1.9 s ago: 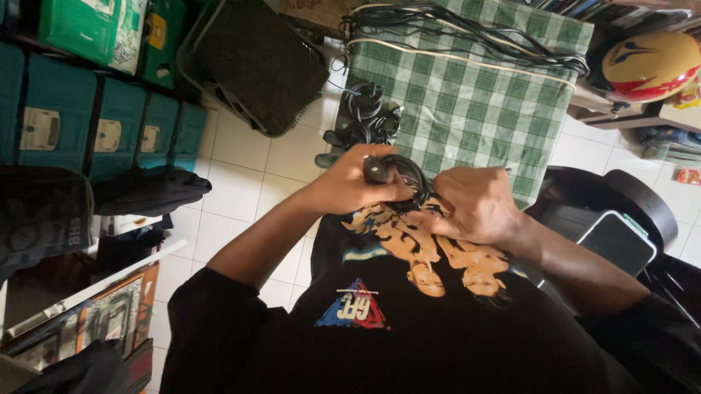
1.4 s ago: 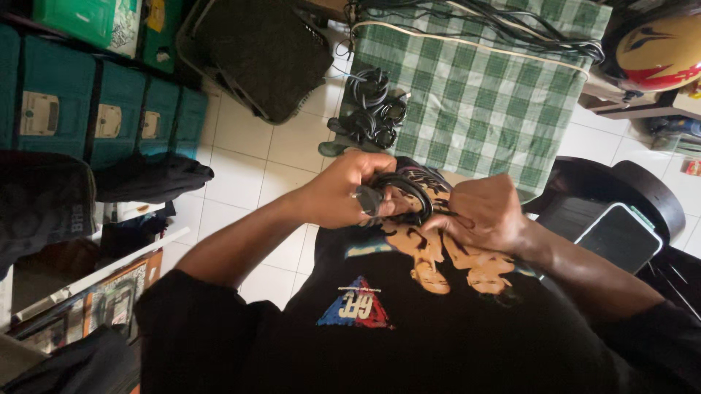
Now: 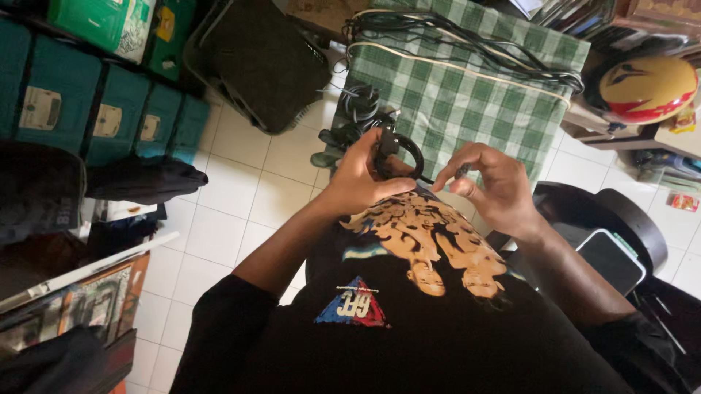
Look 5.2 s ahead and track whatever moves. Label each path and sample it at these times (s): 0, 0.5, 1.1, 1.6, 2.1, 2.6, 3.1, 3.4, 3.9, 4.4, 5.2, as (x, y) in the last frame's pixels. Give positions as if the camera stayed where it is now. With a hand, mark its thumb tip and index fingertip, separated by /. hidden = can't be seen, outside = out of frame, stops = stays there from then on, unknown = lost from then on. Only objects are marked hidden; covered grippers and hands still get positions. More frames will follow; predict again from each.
black power cord: (399, 156) (427, 161) (444, 166) (438, 173) (438, 182) (447, 185) (441, 162) (446, 156) (443, 156) (450, 158) (452, 149)
left hand: (412, 184)/(401, 146) (431, 191)/(418, 139) (464, 194)/(447, 143) (454, 196)/(435, 157) (455, 205)/(429, 189) (471, 208)/(458, 206) (462, 180)/(446, 172) (465, 174)/(451, 157) (465, 176)/(448, 155) (477, 178)/(457, 159) (472, 171)/(459, 142)
right hand: (450, 189)/(449, 173) (458, 195)/(469, 196) (451, 176)/(471, 175) (465, 192)/(455, 186) (498, 170)/(527, 181) (517, 171)/(543, 181) (487, 161)/(493, 149) (475, 175)/(479, 168) (488, 177)/(481, 170) (487, 168)/(500, 169) (478, 153)/(475, 129)

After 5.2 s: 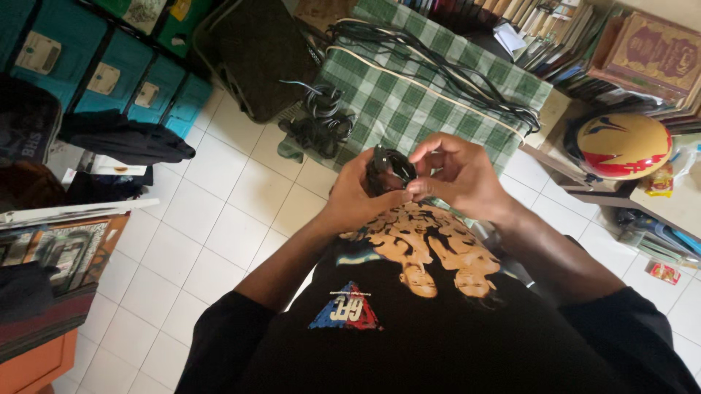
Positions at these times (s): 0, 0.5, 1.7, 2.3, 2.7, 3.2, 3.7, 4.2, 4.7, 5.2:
black power cord: (391, 173) (391, 181) (398, 168) (412, 158) (411, 178) (392, 167) (387, 194) (389, 181) (389, 189) (396, 182)
left hand: (406, 197)/(401, 169) (409, 210)/(406, 177) (374, 163)/(389, 162) (398, 201)/(397, 154) (406, 209)/(413, 179) (402, 190)/(388, 179) (389, 225)/(373, 205) (395, 205)/(397, 183) (398, 226)/(402, 206) (420, 211)/(418, 177)
right hand: (410, 181)/(413, 158) (402, 188)/(397, 163) (402, 178)/(411, 156) (424, 155)/(432, 149) (410, 173)/(428, 162) (403, 195)/(413, 186) (422, 208)/(432, 213) (414, 207)/(427, 205) (417, 196)/(420, 176) (431, 170)/(431, 170)

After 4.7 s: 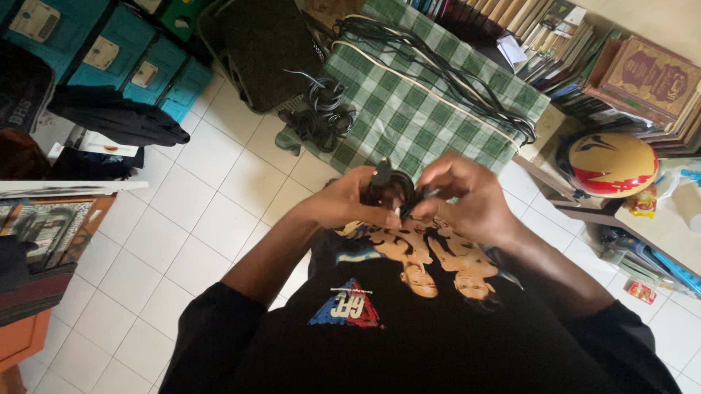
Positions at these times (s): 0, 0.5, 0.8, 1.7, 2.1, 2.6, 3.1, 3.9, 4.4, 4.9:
black power cord: (392, 190) (401, 183) (400, 186) (400, 198) (396, 211) (379, 202) (375, 207) (369, 205) (368, 204) (361, 203)
left hand: (398, 227)/(404, 208) (423, 214)/(424, 181) (418, 212)/(416, 155) (396, 199)/(401, 176) (388, 202)/(393, 192) (370, 191)/(385, 183) (368, 196)/(381, 192) (368, 200)/(368, 189) stops
right hand: (420, 200)/(425, 180) (436, 175)/(436, 174) (419, 184)/(425, 167) (418, 196)/(419, 177) (420, 204)/(415, 196) (407, 203)/(409, 187) (395, 216)/(398, 209) (389, 213)/(392, 207) (374, 213)/(386, 199) (377, 212)/(385, 202)

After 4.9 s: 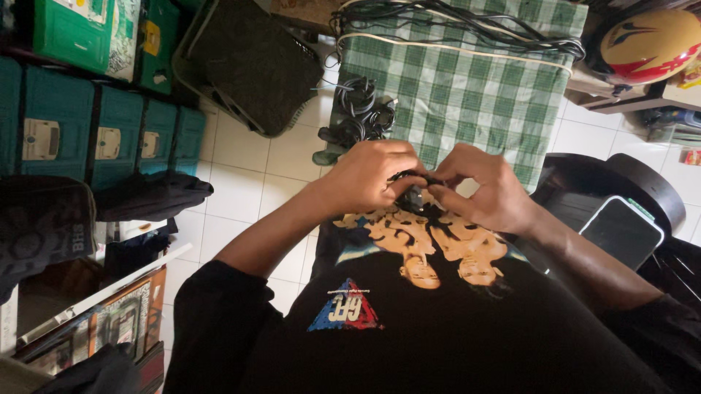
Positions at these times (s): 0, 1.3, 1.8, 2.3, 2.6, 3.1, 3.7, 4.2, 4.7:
black power cord: (415, 192) (435, 184) (434, 191) (430, 187) (432, 188) (432, 187) (430, 191) (432, 195) (436, 190)
left hand: (422, 185)/(419, 173) (424, 191)/(432, 164) (427, 192)/(422, 175) (427, 192)/(434, 167) (426, 187)/(433, 164) (429, 194)/(424, 173) (437, 194)/(425, 158) (435, 205)/(423, 168) (425, 197)/(430, 168)
right hand: (435, 194)/(439, 181) (450, 180)/(452, 162) (452, 193)/(453, 182) (449, 180)/(453, 174) (447, 180)/(449, 164) (450, 179)/(448, 167) (450, 182)/(449, 170) (452, 191)/(443, 174) (455, 192)/(445, 183)

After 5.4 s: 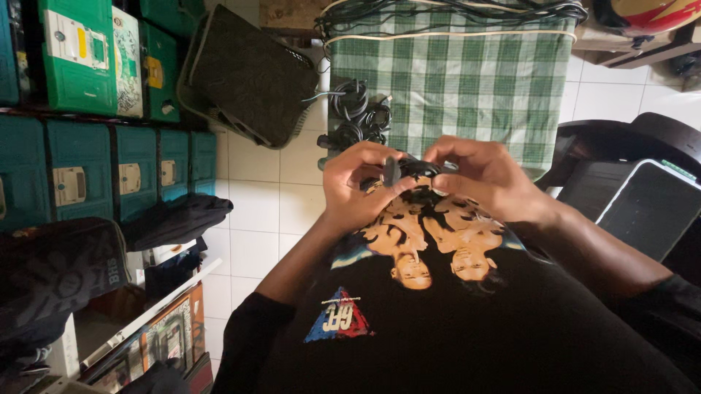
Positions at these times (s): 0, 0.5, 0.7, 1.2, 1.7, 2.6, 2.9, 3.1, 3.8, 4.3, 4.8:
black power cord: (412, 173) (403, 170) (403, 168) (423, 166) (430, 173) (419, 158) (412, 151) (426, 155) (427, 179) (423, 180) (428, 186)
left hand: (409, 181)/(397, 164) (403, 173)/(385, 162) (392, 169)/(373, 167) (404, 177)/(410, 151) (418, 198)/(414, 174) (410, 167)/(420, 164) (382, 145)/(406, 142) (401, 155)/(416, 150) (402, 160)/(423, 161) (407, 161)/(428, 154) (413, 168)/(434, 161)
right hand: (436, 186)/(425, 175) (432, 183)/(424, 161) (425, 182)/(425, 154) (430, 174)/(424, 144) (430, 173)/(421, 161) (427, 130)/(433, 153) (418, 200)/(407, 111) (414, 183)/(412, 107) (414, 199)/(409, 145) (409, 181)/(405, 145) (407, 182)/(408, 146)

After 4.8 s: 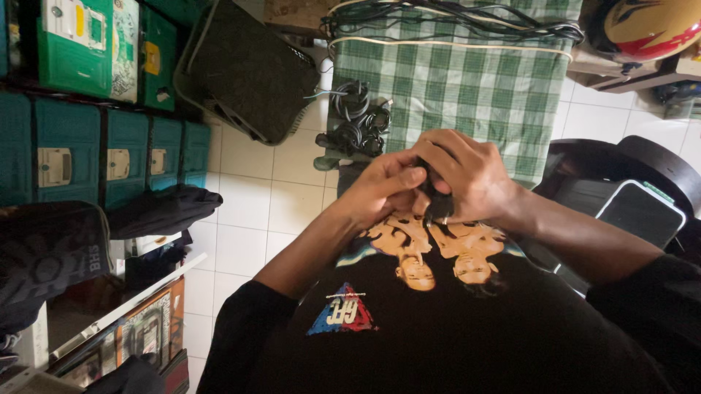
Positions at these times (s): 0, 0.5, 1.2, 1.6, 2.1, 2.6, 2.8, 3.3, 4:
black power cord: (434, 190) (430, 183) (419, 157) (429, 138) (387, 83) (386, 103) (381, 104) (374, 107) (374, 107)
left hand: (419, 172)/(439, 166) (414, 172)/(432, 162) (400, 166)/(412, 150) (360, 172)/(351, 163) (459, 223)/(475, 214) (474, 209)/(485, 210) (464, 229)/(474, 232) (458, 231)/(468, 231) (510, 219)/(522, 222)
right hand: (413, 185)/(416, 149) (437, 162)/(418, 136) (432, 162)/(430, 162) (433, 142)/(438, 143) (399, 89)/(399, 88) (396, 109)/(397, 114) (392, 110)/(389, 110) (392, 100)/(402, 94) (433, 85)/(437, 68)

